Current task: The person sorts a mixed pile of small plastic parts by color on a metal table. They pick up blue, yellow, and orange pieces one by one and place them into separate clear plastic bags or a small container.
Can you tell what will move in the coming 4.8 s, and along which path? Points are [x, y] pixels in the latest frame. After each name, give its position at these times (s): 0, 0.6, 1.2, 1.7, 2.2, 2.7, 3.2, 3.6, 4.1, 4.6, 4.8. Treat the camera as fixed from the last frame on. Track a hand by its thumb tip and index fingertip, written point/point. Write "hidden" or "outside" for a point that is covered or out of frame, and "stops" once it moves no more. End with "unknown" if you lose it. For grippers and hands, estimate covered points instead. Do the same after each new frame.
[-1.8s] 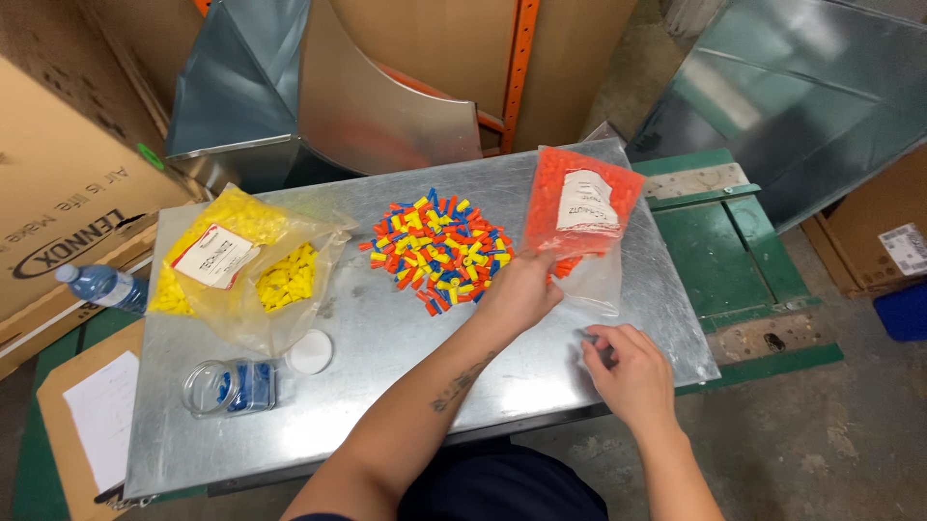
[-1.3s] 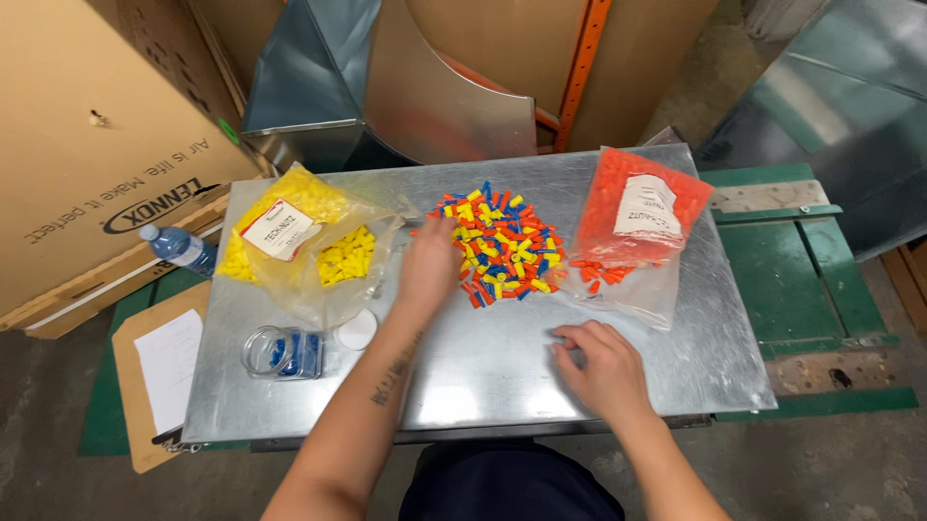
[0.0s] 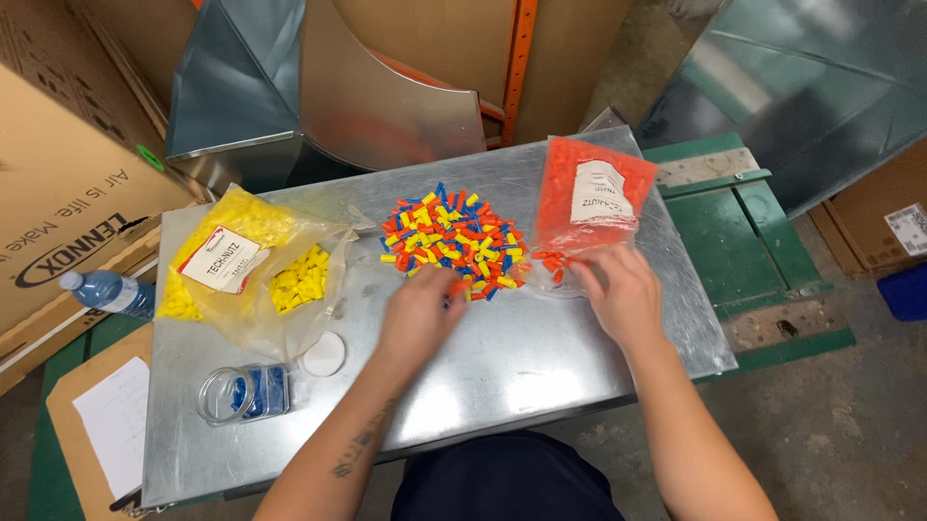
orange wire connector: hidden [422, 314] [424, 320] [520, 322] [574, 292] hidden hidden hidden hidden hidden hidden
blue wire connector: hidden hidden [444, 305] [540, 335] [472, 346] [472, 346] [488, 337] [477, 334] [452, 324] [447, 310] [446, 305]
orange wire connector: hidden hidden hidden hidden hidden hidden hidden hidden [418, 307] [402, 325] [385, 330]
left hand: [462, 301]/[460, 287] [508, 299]/[508, 277] [424, 329]/[418, 325] [518, 285]/[511, 275] [472, 290]/[466, 279] [425, 282]/[417, 264] [417, 289]/[412, 277] [418, 285]/[415, 280] [411, 315]/[405, 315] [398, 335]/[392, 332] [382, 343]/[376, 340]
right hand: [576, 269]/[581, 262] [588, 320]/[585, 314] [460, 310]/[460, 302] [519, 328]/[523, 322] [576, 300]/[580, 293] [476, 330]/[473, 319] [496, 345]/[498, 337] [485, 341]/[485, 335] [457, 328]/[456, 322] [439, 296]/[441, 288] [436, 299]/[436, 290]

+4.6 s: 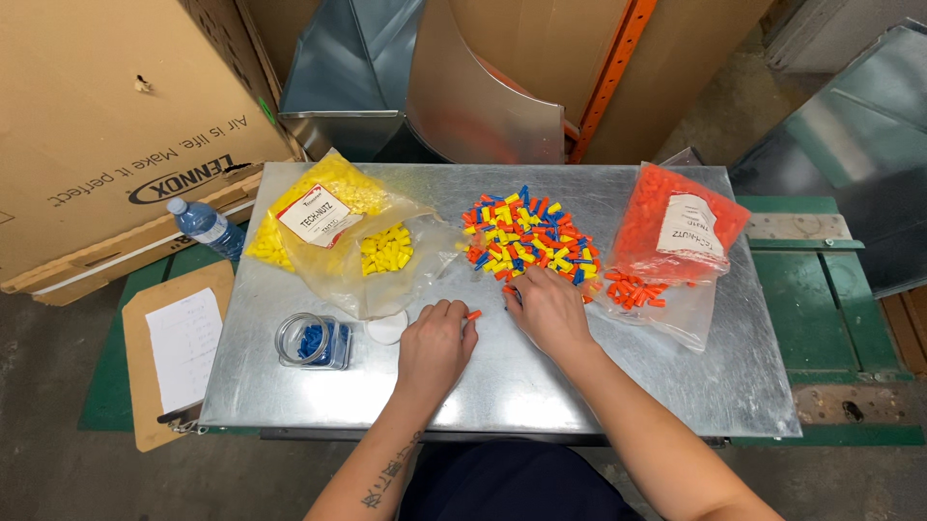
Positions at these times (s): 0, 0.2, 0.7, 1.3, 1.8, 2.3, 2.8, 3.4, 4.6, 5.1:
orange wire connector: [474, 316] [459, 317] [435, 311] [582, 326] hidden hidden hidden hidden hidden hidden
orange wire connector: hidden hidden [427, 295] [427, 295] [467, 300] [600, 321] hidden hidden hidden hidden
left hand: [468, 324]/[463, 320] [454, 328]/[448, 324] [433, 325]/[428, 325] [485, 327]/[487, 307] [467, 311]/[466, 302] [534, 314]/[526, 303] [499, 287]/[494, 280] [522, 310]/[524, 297] [521, 293]/[519, 284] [642, 297]/[639, 282]
right hand: [511, 297]/[515, 289] [513, 298]/[514, 290] [648, 307]/[654, 294] [573, 332]/[573, 324] [604, 324]/[602, 309] [588, 329]/[587, 318] [603, 325]/[601, 305] [616, 318]/[618, 303] [657, 293]/[667, 284] [672, 333]/[677, 325]

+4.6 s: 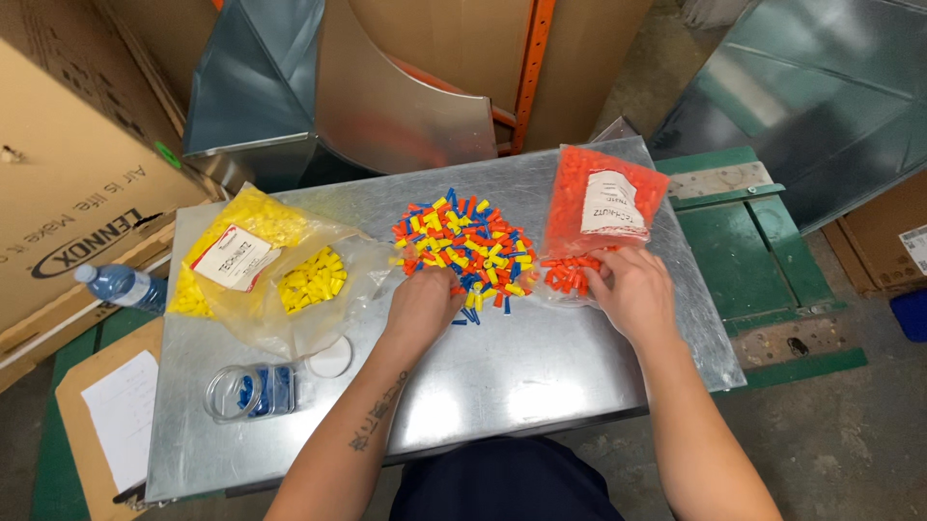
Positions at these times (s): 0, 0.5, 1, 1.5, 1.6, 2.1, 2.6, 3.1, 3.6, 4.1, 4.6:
clear bag of orange connectors: [604, 217] [604, 217] [606, 222] [608, 204] [616, 192] [609, 227] stops
blue wire connector: hidden hidden hidden [566, 299] [566, 299] [566, 299] [566, 299] [548, 307] [507, 307] [502, 310] [498, 323]
left hand: [457, 299]/[454, 290] [573, 281]/[568, 267] [475, 308]/[468, 299] [429, 328]/[426, 325] [434, 326]/[432, 324] [446, 345]/[443, 328] [464, 316]/[462, 313] [463, 330]/[460, 322] [474, 315]/[470, 317] [467, 316]/[466, 322] [364, 345]/[357, 339]
right hand: [587, 274]/[595, 263] [607, 311]/[610, 302] [584, 308]/[583, 299] [612, 240]/[623, 245] [649, 204]/[658, 210] [607, 296]/[609, 298] [570, 309]/[570, 292] [555, 316]/[560, 308] [514, 313]/[518, 309] [505, 320]/[516, 318] [508, 330]/[514, 326]

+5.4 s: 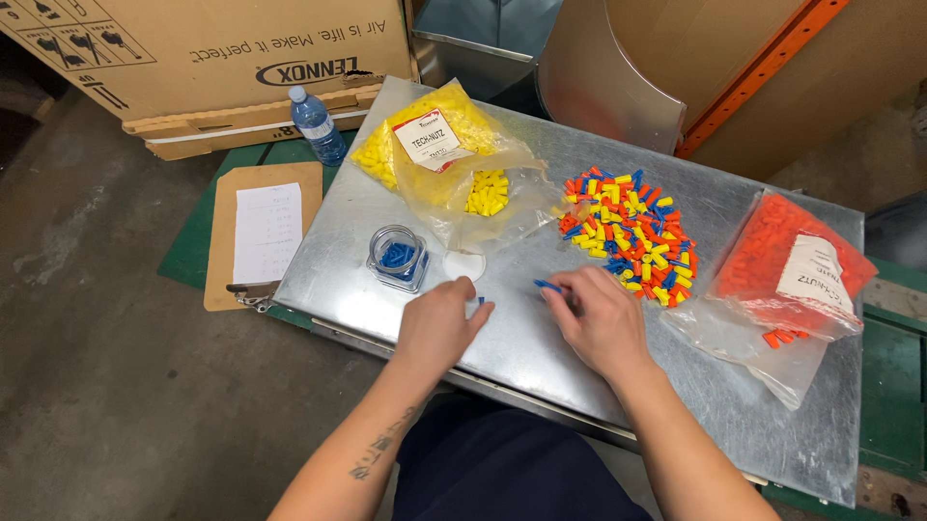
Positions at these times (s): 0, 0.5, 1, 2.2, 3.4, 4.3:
blue wire connector: [546, 285] [397, 250] hidden hidden hidden hidden
blue wire connector: [481, 301] [447, 274] [408, 243] hidden hidden hidden
left hand: [485, 309]/[470, 301] [470, 313]/[461, 317] [417, 243]/[407, 237] [572, 249]/[567, 227] [409, 246]/[404, 238] [365, 297]/[364, 299]
right hand: [546, 290]/[551, 286] [396, 255]/[403, 244] [619, 276]/[619, 266] [637, 280]/[638, 265] [639, 274]/[640, 270] [393, 247]/[398, 243]

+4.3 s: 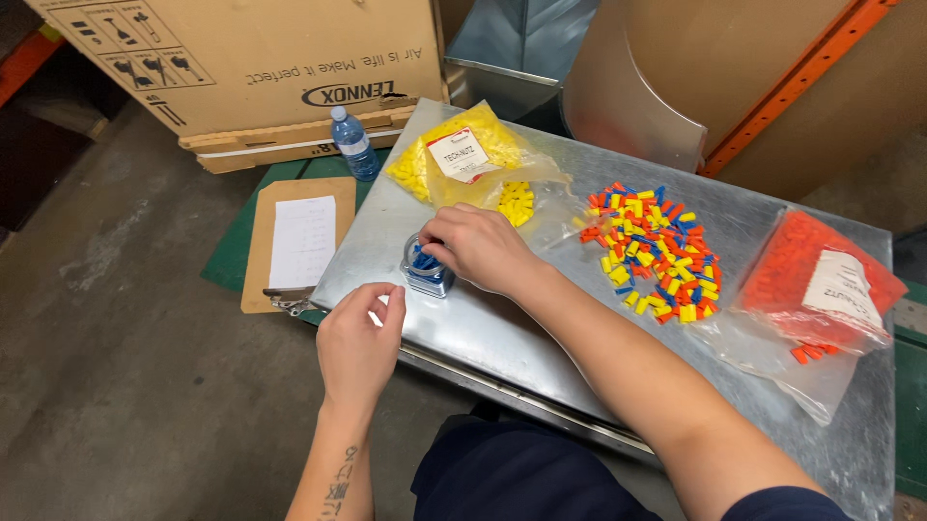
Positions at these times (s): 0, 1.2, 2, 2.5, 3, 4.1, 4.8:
left hand: [399, 293]/[398, 295] [630, 274]/[638, 267] [473, 250]/[466, 243] [441, 270]/[435, 278] [595, 291]/[592, 269] [566, 231]/[567, 221] [565, 278]/[564, 278]
right hand: [426, 248]/[430, 245] [653, 306]/[662, 291] [637, 272]/[647, 270] [449, 261]/[449, 249] [623, 284]/[620, 269] [647, 281]/[652, 272] [595, 229]/[593, 220]

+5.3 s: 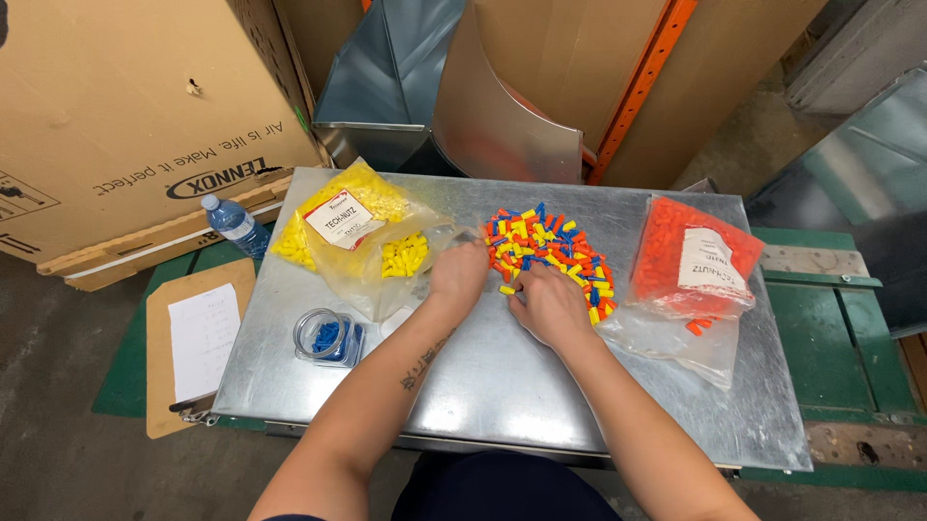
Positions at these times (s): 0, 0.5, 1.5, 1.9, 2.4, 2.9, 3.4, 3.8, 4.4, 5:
left hand: [472, 256]/[475, 258] [481, 284]/[470, 282] [479, 267]/[487, 261] [502, 268]/[504, 263] [474, 262]/[464, 255] [432, 269]/[431, 270] [439, 257]/[440, 257] [473, 279]/[469, 274] [461, 246]/[466, 246] [479, 253]/[476, 247]
right hand: [513, 300]/[520, 292] [505, 251]/[511, 242] [518, 271]/[522, 266] [516, 287]/[526, 271] [525, 273]/[533, 254] [443, 275]/[446, 265] [501, 254]/[502, 244] [507, 255]/[508, 244] [497, 259]/[494, 245] [496, 263]/[493, 251]

